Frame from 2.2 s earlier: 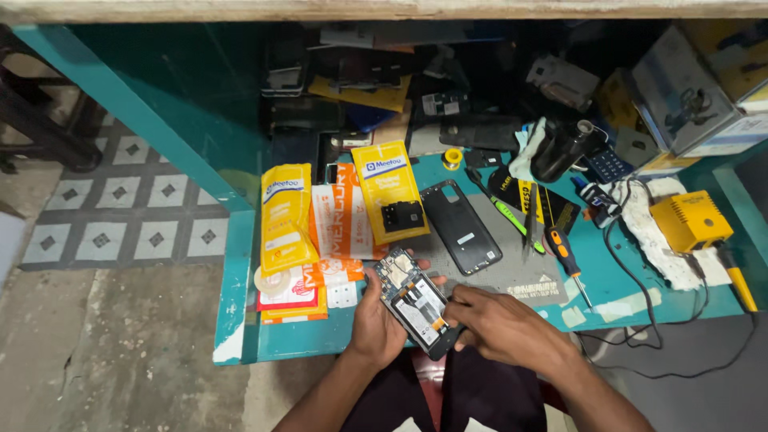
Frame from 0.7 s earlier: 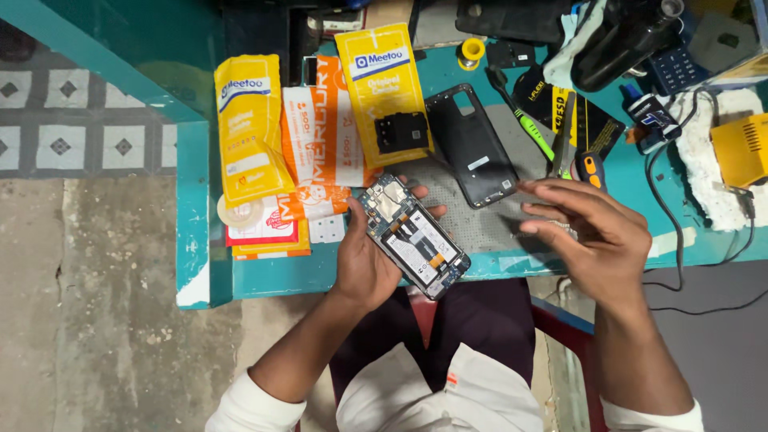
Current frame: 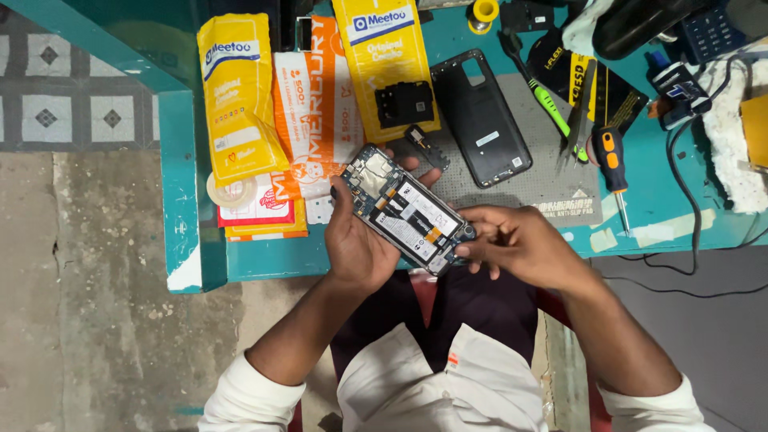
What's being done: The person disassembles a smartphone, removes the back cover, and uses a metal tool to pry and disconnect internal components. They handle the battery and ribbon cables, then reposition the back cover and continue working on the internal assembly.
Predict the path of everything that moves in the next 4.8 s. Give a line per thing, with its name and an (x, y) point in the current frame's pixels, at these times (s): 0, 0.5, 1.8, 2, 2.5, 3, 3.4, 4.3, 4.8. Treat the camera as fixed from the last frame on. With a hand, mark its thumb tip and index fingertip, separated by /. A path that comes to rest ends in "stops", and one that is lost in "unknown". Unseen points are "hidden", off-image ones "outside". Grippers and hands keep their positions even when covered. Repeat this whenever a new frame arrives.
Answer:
opened smartphone with exposed battery: (406, 209) (410, 193) (410, 187) (414, 187) (437, 208) (425, 199) (423, 200) stops
black plastic motherboard cover: (404, 103) (404, 103) (404, 103) (404, 103) (404, 103) (404, 103) (404, 103) (420, 116) (430, 76)
left hand: (330, 178)/(389, 154) (417, 216)/(407, 161) (416, 216)/(398, 155) (413, 241)/(404, 165) (353, 197)/(346, 154) (370, 152)/(370, 126) (389, 126)/(389, 86) (423, 160)/(401, 99) (384, 110)/(346, 78)
right hand: (462, 250)/(447, 221) (478, 231)/(463, 203) (461, 253)/(465, 184) (445, 260)/(467, 174) (479, 249)/(481, 179) (463, 234)/(468, 171) (458, 229)/(464, 170) (434, 134)/(440, 121) (445, 84)/(454, 77)

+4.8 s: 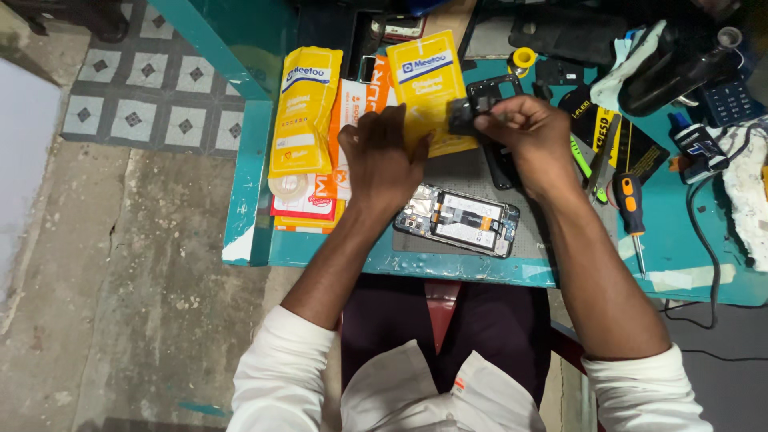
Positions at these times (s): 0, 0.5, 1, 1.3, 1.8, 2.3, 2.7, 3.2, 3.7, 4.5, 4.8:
yellow Meetoo padded pouch: (431, 94) (419, 70) (372, 113) (405, 121) (458, 83) (435, 94) stops
yellow Meetoo padded pouch: (305, 113) (305, 113) (305, 113) (305, 113) (305, 113) (303, 107) (343, 125) (382, 177) (404, 212) (413, 219) (415, 220)
black plastic motherboard cover: (469, 115) (448, 135) (475, 120) (492, 110) (522, 93) (544, 81) (541, 88) (524, 92) (509, 97) (466, 294) (422, 270)
left hand: (426, 140)/(398, 111) (418, 135)/(363, 65) (430, 126)/(353, 74) (437, 142)/(383, 92) (421, 116)/(442, 65) (338, 135)/(281, 112) (352, 163)/(315, 121) (415, 188)/(349, 131) (417, 215)/(379, 175) (418, 215)/(377, 187) (420, 214)/(378, 193)
right hand: (481, 123)/(489, 118) (459, 144)/(468, 143) (455, 151)/(468, 151) (467, 145)/(482, 146) (514, 112)/(535, 114) (540, 91)/(560, 101) (531, 97)/(554, 101) (522, 103)/(544, 108) (506, 110)/(530, 115) (468, 308)/(517, 309) (447, 276)/(443, 277)

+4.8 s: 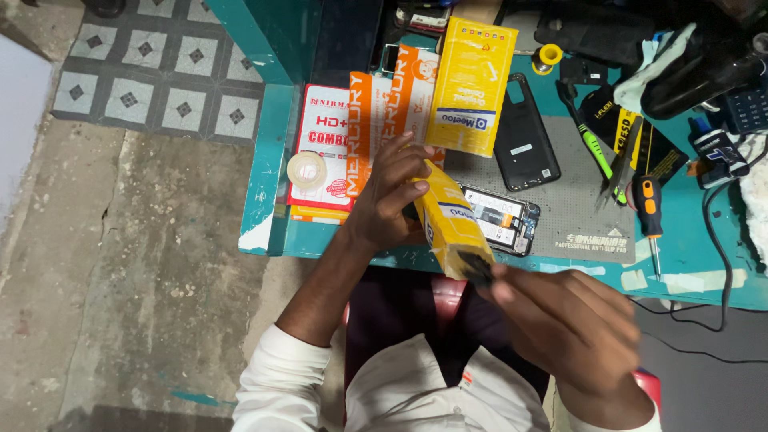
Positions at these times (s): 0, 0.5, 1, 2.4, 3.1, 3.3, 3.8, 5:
black phone back cover: (524, 133) (524, 133) (524, 133) (541, 139) (663, 94) (652, 130) (490, 153) (413, 194)
yellow Meetoo padded pouch: (450, 218) (442, 203) (428, 193) (378, 185) (427, 176) (429, 177) (411, 186) (408, 188)
left hand: (455, 213)/(424, 189) (453, 229)/(413, 167) (453, 215)/(409, 157) (412, 197)/(354, 147) (448, 199)/(391, 141) (452, 200)/(388, 142) (455, 199)/(385, 145) (453, 215)/(379, 162)
right hand: (501, 277)/(500, 278) (448, 240)/(466, 203) (451, 228)/(451, 215) (548, 134)/(569, 120) (632, 134)/(697, 82) (566, 159)/(668, 128) (456, 177)/(505, 156) (405, 226)/(430, 203)

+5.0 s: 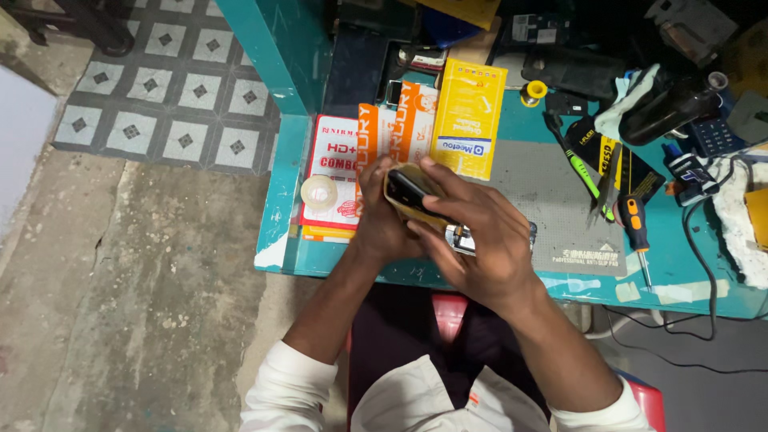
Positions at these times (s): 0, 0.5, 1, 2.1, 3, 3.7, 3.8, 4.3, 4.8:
opened smartphone with exposed battery: (462, 239) (462, 239) (462, 239) (462, 239) (462, 239) (462, 239) (462, 239) (482, 231) (508, 221)
black phone back cover: (414, 196) (437, 236) (431, 247) (401, 269) hidden hidden hidden hidden hidden
yellow Meetoo padded pouch: (408, 194) (423, 213) (418, 202) (390, 196) (395, 191) (372, 92) (358, 90) (360, 117) (376, 158)
left hand: (446, 224)/(382, 171) (450, 221)/(399, 182) (445, 206)/(393, 181) (348, 153)/(366, 128) (364, 148)/(406, 141) (359, 144)/(360, 153) (352, 146)/(355, 144) (372, 182)/(347, 159) (378, 197)/(319, 176)
right hand: (409, 222)/(435, 194) (473, 248)/(484, 253) (471, 282)/(470, 277) (428, 271)/(423, 266) (425, 249)/(425, 230) (521, 203)/(525, 175) (496, 244)/(506, 198) (490, 275)/(522, 194) (505, 264)/(560, 214)

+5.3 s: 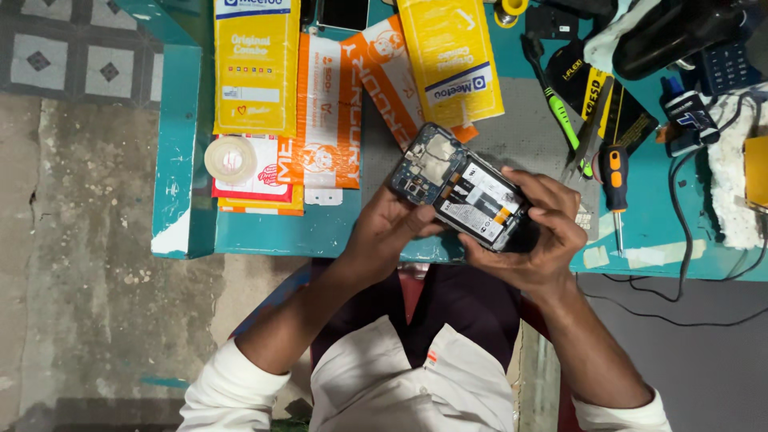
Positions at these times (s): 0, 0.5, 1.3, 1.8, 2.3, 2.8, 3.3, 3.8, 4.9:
opened smartphone with exposed battery: (461, 187) (436, 182) (439, 173) (430, 170) (428, 165) stops
left hand: (424, 207)/(428, 171) (405, 191)/(426, 180) (441, 229)/(418, 152) (435, 222)/(411, 150) (434, 215)/(405, 144) stops
right hand: (457, 230)/(532, 210) (464, 246)/(488, 172) (461, 234)/(476, 185) (465, 241)/(472, 176) (461, 232)/(469, 177) (469, 239)/(470, 174) (476, 237)/(470, 176) (478, 233)/(470, 179) (474, 228)/(464, 186)

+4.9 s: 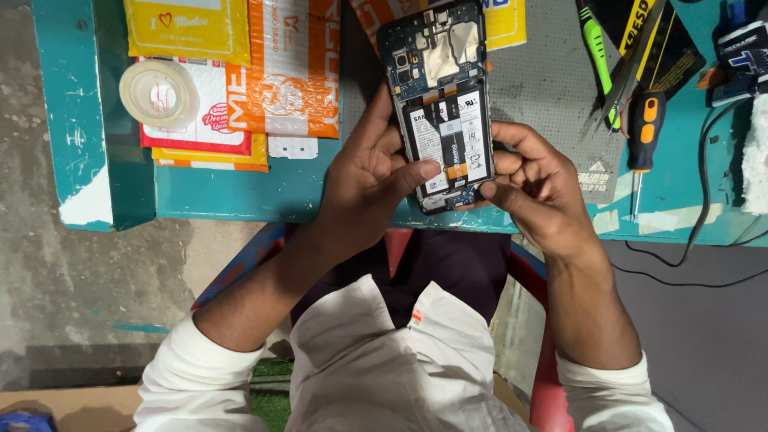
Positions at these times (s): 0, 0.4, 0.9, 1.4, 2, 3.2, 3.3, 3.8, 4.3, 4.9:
opened smartphone with exposed battery: (437, 106) (439, 106) (444, 108) (450, 99) (459, 89) (448, 135) (448, 140) (444, 147) (434, 153) (422, 163)
left hand: (432, 167)/(401, 70) (432, 167)/(400, 70) (434, 170)/(405, 71) (445, 175)/(401, 64) (444, 196)/(401, 71) (427, 158)/(430, 142) (427, 160)/(430, 147) (424, 160)/(432, 152) (416, 163)/(428, 150) (388, 139)/(410, 163)
right hand: (485, 184)/(477, 128) (484, 183)/(479, 128) (484, 187)/(480, 130) (487, 177)/(487, 115) (487, 171)/(489, 110) (477, 195)/(480, 148) (477, 197)/(479, 152) (478, 209)/(474, 154) (475, 215)/(468, 164) (468, 223)/(463, 169)

